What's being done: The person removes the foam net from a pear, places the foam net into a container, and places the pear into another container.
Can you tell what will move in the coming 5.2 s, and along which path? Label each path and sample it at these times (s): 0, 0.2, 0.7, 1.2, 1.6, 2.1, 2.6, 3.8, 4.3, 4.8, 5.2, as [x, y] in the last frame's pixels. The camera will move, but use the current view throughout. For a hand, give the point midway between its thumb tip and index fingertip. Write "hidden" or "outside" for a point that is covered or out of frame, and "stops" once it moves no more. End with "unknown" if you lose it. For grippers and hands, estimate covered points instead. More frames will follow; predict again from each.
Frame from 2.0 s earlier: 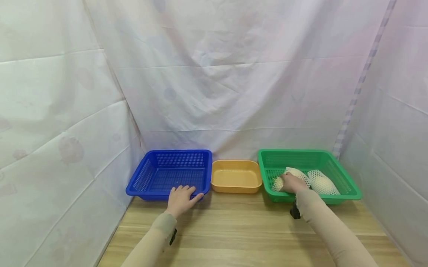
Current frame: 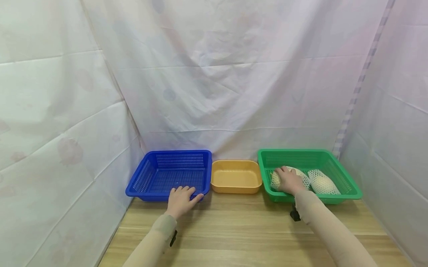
pale yellow pear: [279, 180] [279, 179] [280, 178] [281, 176] [281, 175] [281, 173] [281, 173] [278, 173] [278, 173] [275, 173] [272, 174]
white foam net: [279, 180] [279, 179] [280, 178] [281, 176] [281, 175] [281, 173] [281, 173] [278, 173] [278, 173] [275, 173] [272, 174]
right hand: [275, 180] [275, 179] [277, 178] [279, 176] [279, 174] [279, 173] [279, 173] [276, 173] [276, 173] [272, 173] [268, 174]

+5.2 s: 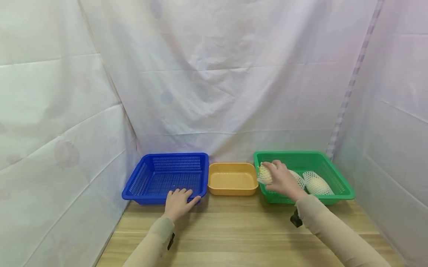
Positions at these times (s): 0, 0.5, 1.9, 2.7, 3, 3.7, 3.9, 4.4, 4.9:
pale yellow pear: [268, 175] [262, 177] [244, 198] [240, 210] [239, 214] stops
white foam net: [268, 175] [262, 177] [244, 198] [240, 211] [239, 214] stops
left hand: [196, 196] [196, 196] [196, 197] [196, 197] [196, 197] [195, 197] [196, 196] [198, 194] [214, 194]
right hand: [265, 176] [257, 178] [241, 199] [237, 214] [237, 216] stops

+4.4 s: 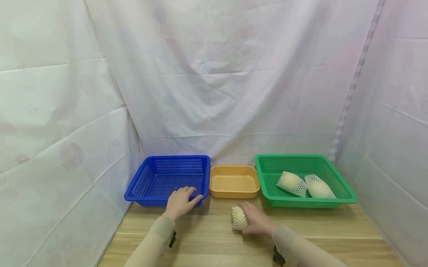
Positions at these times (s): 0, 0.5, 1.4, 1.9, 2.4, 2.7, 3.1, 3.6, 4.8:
left hand: [199, 196] [215, 196] [229, 218] [233, 219] [236, 220] stops

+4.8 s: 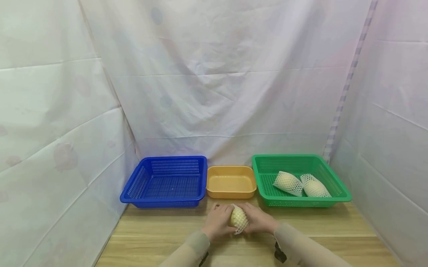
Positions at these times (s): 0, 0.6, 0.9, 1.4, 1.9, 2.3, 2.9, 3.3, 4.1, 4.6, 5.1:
pale yellow pear: [237, 218] [237, 218] [237, 217] [237, 219] [237, 218] [238, 219] [237, 217] [235, 216] [229, 216] [225, 215] [224, 216]
left hand: [236, 221] [234, 220] [234, 220] [237, 220] [237, 220] [238, 220] [237, 219] [236, 218] [230, 218] [226, 218] [224, 218]

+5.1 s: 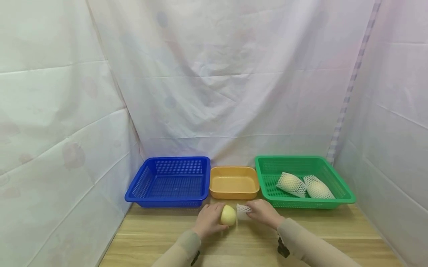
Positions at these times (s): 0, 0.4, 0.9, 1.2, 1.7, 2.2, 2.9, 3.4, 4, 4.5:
white foam net: [245, 212] [244, 206] [243, 191] [243, 185] [242, 183] stops
right hand: [246, 213] [246, 207] [245, 191] [243, 186] [242, 184] [241, 185] [238, 186] [239, 186] stops

